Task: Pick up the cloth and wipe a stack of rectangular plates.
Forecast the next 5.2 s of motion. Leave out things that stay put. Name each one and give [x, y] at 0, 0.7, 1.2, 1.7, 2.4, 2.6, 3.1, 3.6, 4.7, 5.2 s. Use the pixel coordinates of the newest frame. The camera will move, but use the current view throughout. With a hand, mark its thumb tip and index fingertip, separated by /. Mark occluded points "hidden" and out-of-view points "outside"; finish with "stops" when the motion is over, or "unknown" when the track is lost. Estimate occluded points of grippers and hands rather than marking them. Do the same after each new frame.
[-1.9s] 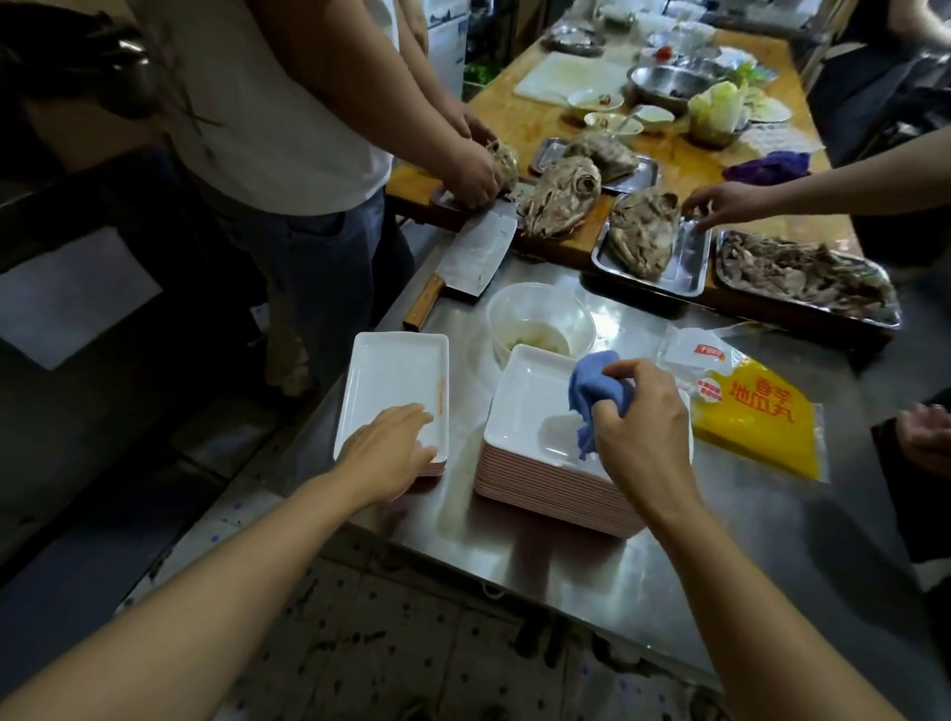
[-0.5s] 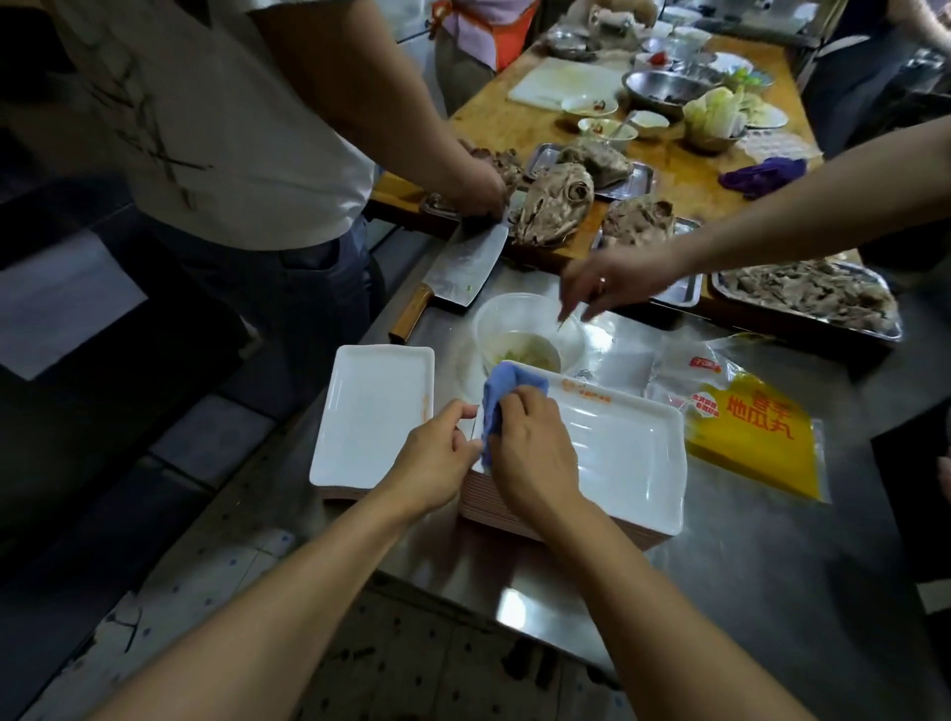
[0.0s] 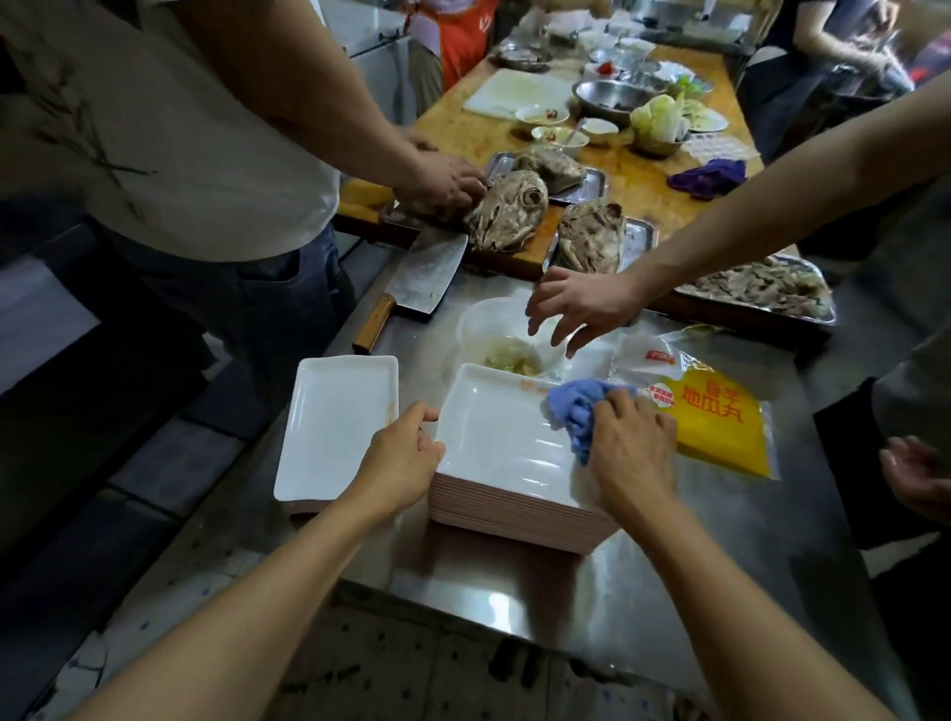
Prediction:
blue cloth: [580, 410] [452, 448] [588, 484] [682, 476] [685, 412] [613, 358] [330, 317] [419, 331] [500, 400] [478, 354]
red and white rectangular plate: [532, 439] [532, 439] [532, 439] [535, 437] [577, 372] [484, 397] [339, 481] [343, 412] [388, 428] [362, 405]
left hand: [437, 436]/[443, 416] [425, 433]/[441, 414] [437, 438]/[444, 418] [535, 500]/[548, 441] [545, 387]/[548, 349] [450, 378]/[456, 359] [316, 428]/[319, 404] [294, 388]/[292, 380] [344, 374]/[352, 334] [281, 360]/[296, 337]
right hand: [583, 432]/[593, 399] [446, 480]/[442, 449] [609, 507]/[588, 475] [688, 482]/[673, 492] [682, 404]/[671, 398] [609, 360]/[597, 329] [356, 364]/[346, 301] [404, 379]/[428, 308] [486, 455]/[468, 372] [491, 400]/[478, 317]

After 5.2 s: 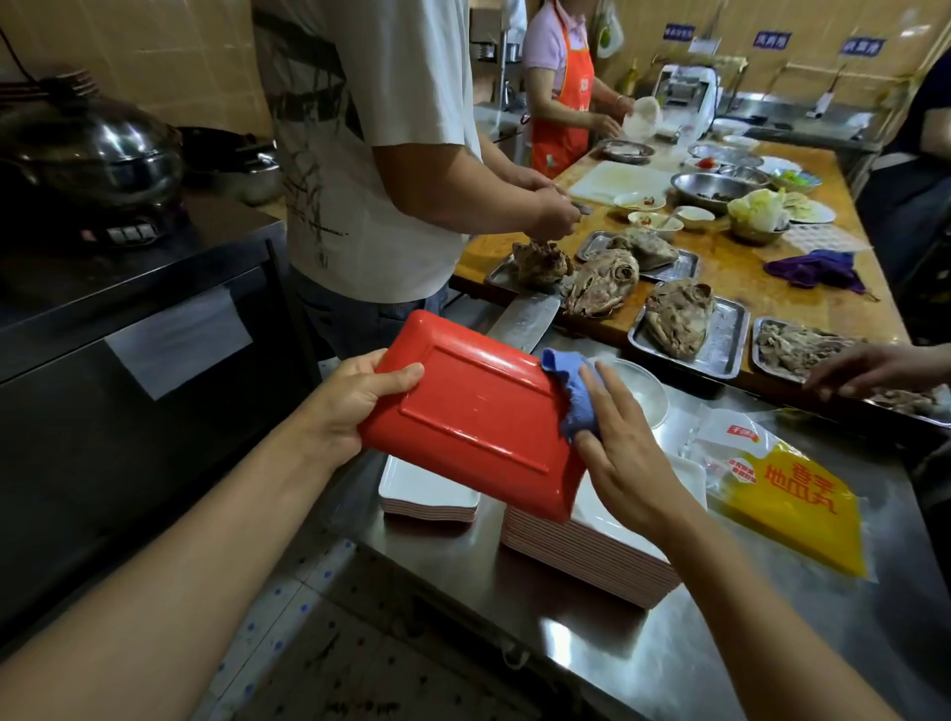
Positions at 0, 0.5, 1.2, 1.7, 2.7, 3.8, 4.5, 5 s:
blue cloth: [571, 389] [535, 422] [441, 387] [474, 401] [573, 437] [668, 509] [597, 499] [549, 438]
red and white rectangular plate: [477, 415] [486, 396] [401, 416] [369, 423] [433, 444] [438, 437] stops
left hand: [426, 372]/[435, 359] [419, 374]/[428, 369] [343, 405]/[354, 383] [293, 415]/[306, 389] [410, 513]/[435, 494] [526, 459]/[526, 436] [517, 467]/[526, 449] [524, 471]/[525, 451]
right hand: [578, 428]/[573, 361] [540, 476]/[530, 413] [442, 416]/[447, 366] [481, 407]/[474, 423] [580, 444]/[576, 414] [685, 520]/[667, 514] [597, 524]/[583, 509] [542, 466]/[544, 438]

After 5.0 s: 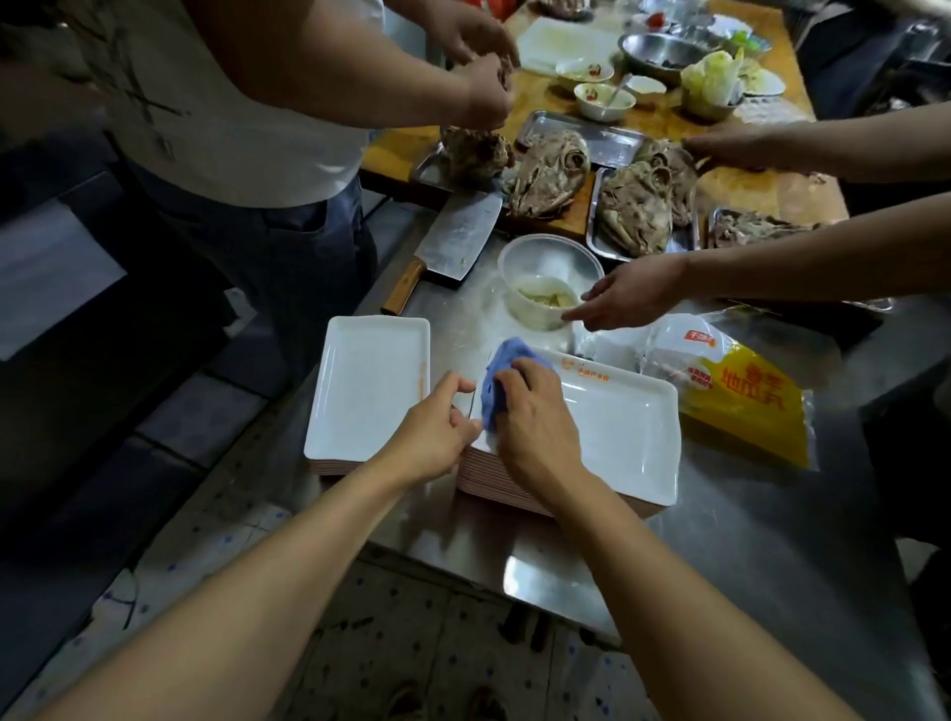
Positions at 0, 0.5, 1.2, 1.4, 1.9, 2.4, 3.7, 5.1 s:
blue cloth: [505, 375] [613, 396] [521, 438] [596, 462] [684, 474] [725, 473] [434, 326] [629, 400]
red and white rectangular plate: [580, 424] [580, 424] [580, 424] [580, 424] [580, 424] [584, 431] [414, 488] [512, 417]
left hand: [479, 417]/[477, 392] [475, 418]/[479, 391] [474, 413]/[479, 392] [471, 411]/[481, 393] [514, 414]/[513, 377] [544, 496]/[584, 466] [389, 414]/[395, 396] [484, 353]/[485, 294]
right hand: [500, 409]/[499, 375] [622, 428]/[634, 400] [519, 464]/[505, 437] [608, 503]/[581, 459] [704, 519]/[691, 464] [759, 483]/[728, 460] [444, 341]/[445, 295] [608, 425]/[619, 358]

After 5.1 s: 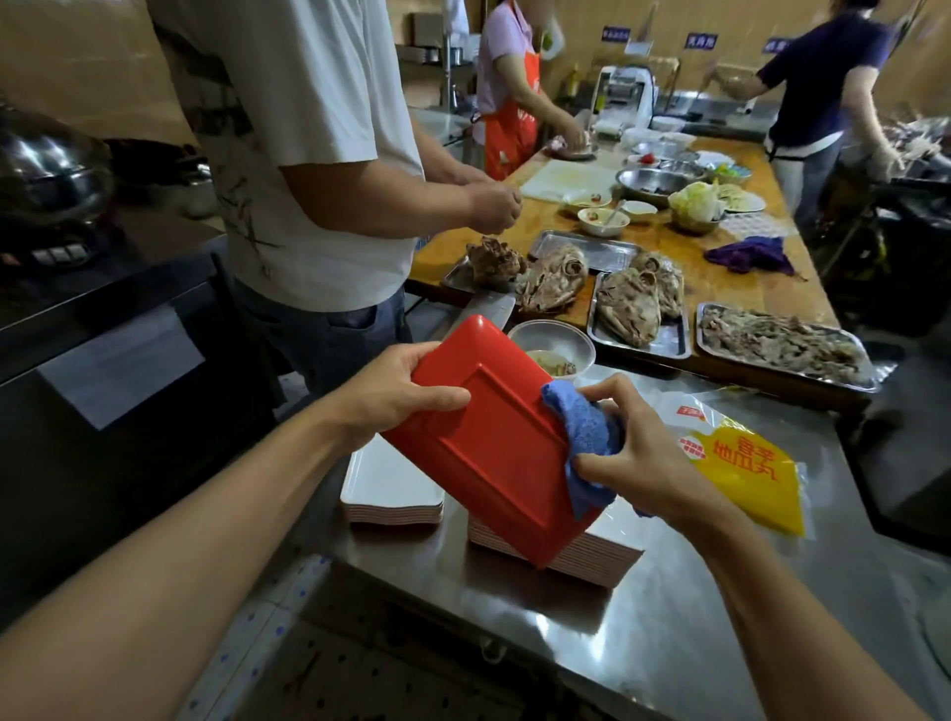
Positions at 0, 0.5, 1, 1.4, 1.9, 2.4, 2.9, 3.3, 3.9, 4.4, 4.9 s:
blue cloth: [584, 436] [591, 410] [616, 427] [579, 426] [423, 446] [467, 407] [475, 395] [510, 419] [528, 432] [542, 433] [509, 463]
red and white rectangular plate: [493, 440] [505, 438] [524, 440] [506, 420] [473, 417] [393, 432] [377, 393] [389, 450] [400, 447] stops
left hand: [474, 395]/[479, 360] [462, 403]/[466, 379] [468, 399]/[473, 395] [442, 393]/[454, 397] [410, 410]/[437, 400] [325, 418]/[337, 396] [358, 403]/[356, 397] [366, 504]/[378, 495] [397, 510]/[398, 488] [456, 456]/[458, 438] [473, 468]/[482, 442]
right hand: [571, 456]/[574, 404] [588, 427]/[588, 372] [613, 456]/[613, 391] [576, 471]/[588, 411] [413, 473]/[414, 408] [472, 418]/[470, 390] [483, 390]/[475, 380] [514, 408]/[512, 402] [536, 422]/[530, 412] [546, 431]/[548, 410] [529, 493]/[509, 460]

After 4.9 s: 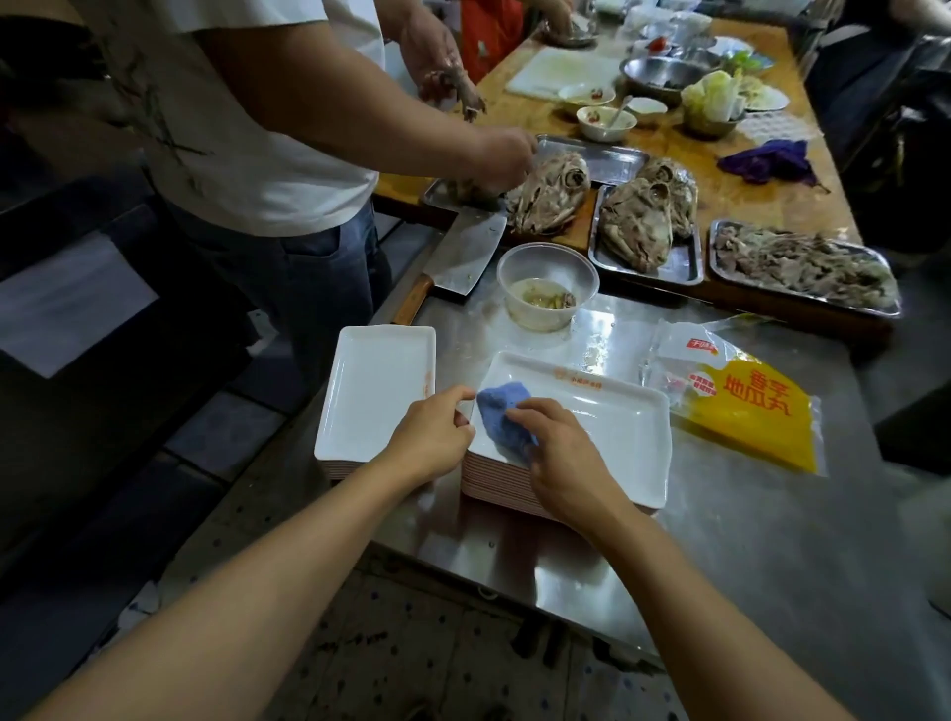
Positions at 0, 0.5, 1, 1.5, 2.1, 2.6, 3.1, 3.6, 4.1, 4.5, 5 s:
blue cloth: [507, 415] [581, 441] [637, 393] [504, 383] [587, 455] [671, 461] [723, 464] [707, 367] [484, 283] [530, 297] [562, 416]
red and white rectangular plate: [572, 427] [572, 427] [572, 427] [572, 427] [572, 427] [572, 427] [585, 433] [582, 372] [447, 448] [442, 440] [479, 365]
left hand: [465, 421]/[475, 389] [475, 430]/[484, 381] [460, 432]/[488, 379] [462, 434]/[481, 376] [456, 434]/[488, 380] [510, 429]/[507, 377] [543, 483]/[577, 468] [538, 358]/[559, 337] [426, 394]/[430, 361] [414, 394]/[413, 361] [417, 340]/[410, 319]
right hand: [530, 448]/[507, 411] [590, 490]/[566, 455] [630, 420]/[627, 397] [516, 398]/[503, 368] [603, 491]/[577, 470] [690, 479]/[679, 476] [729, 459]/[731, 451] [706, 381]/[711, 346] [470, 331]/[467, 279] [508, 331]/[524, 301] [521, 408]/[565, 361]

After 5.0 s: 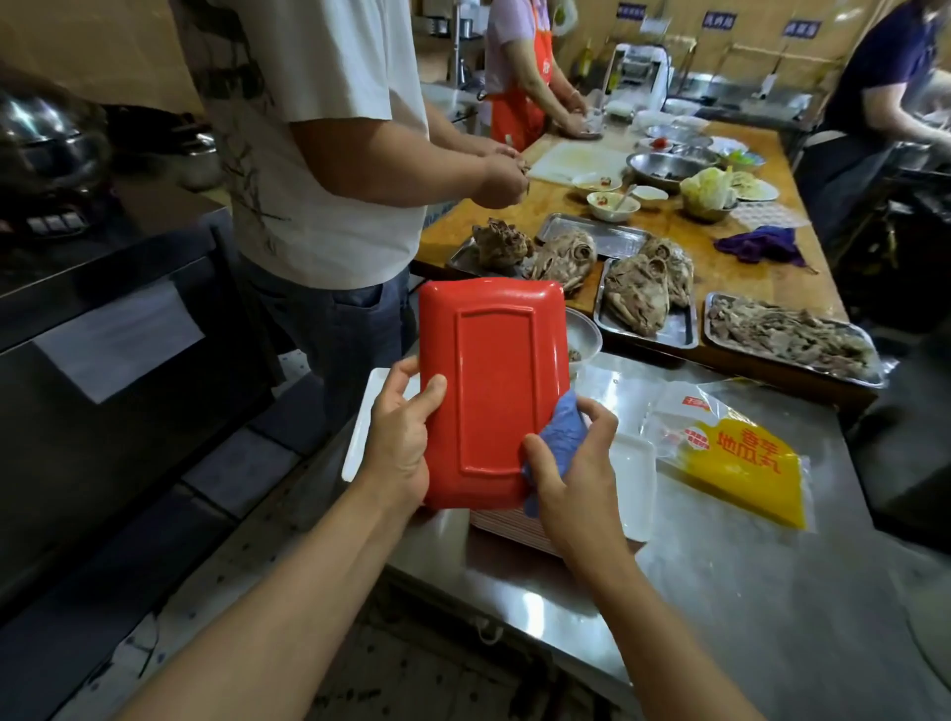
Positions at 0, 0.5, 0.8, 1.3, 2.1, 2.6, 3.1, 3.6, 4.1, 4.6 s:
blue cloth: [559, 442] [604, 428] [618, 424] [542, 324] [605, 398] [444, 396] [469, 373] [503, 404] [523, 418] [546, 429]
red and white rectangular plate: [493, 392] [516, 400] [518, 412] [526, 401] [514, 395] [487, 397] [388, 411] [361, 380] [390, 433] [401, 425]
left hand: [445, 374]/[441, 356] [471, 346]/[426, 306] [501, 356]/[503, 328] [498, 367]/[492, 333] [457, 373]/[458, 372] [431, 386]/[445, 372] [339, 399]/[346, 376] [339, 394]/[345, 382] [361, 499]/[378, 483] [383, 485]/[391, 475]
right hand: [525, 433]/[562, 397] [560, 432]/[576, 391] [572, 438]/[577, 390] [538, 360]/[536, 298] [604, 429]/[604, 378] [439, 437]/[441, 380] [465, 399]/[471, 356] [505, 377]/[504, 374] [526, 392]/[521, 387] [549, 403]/[545, 396]

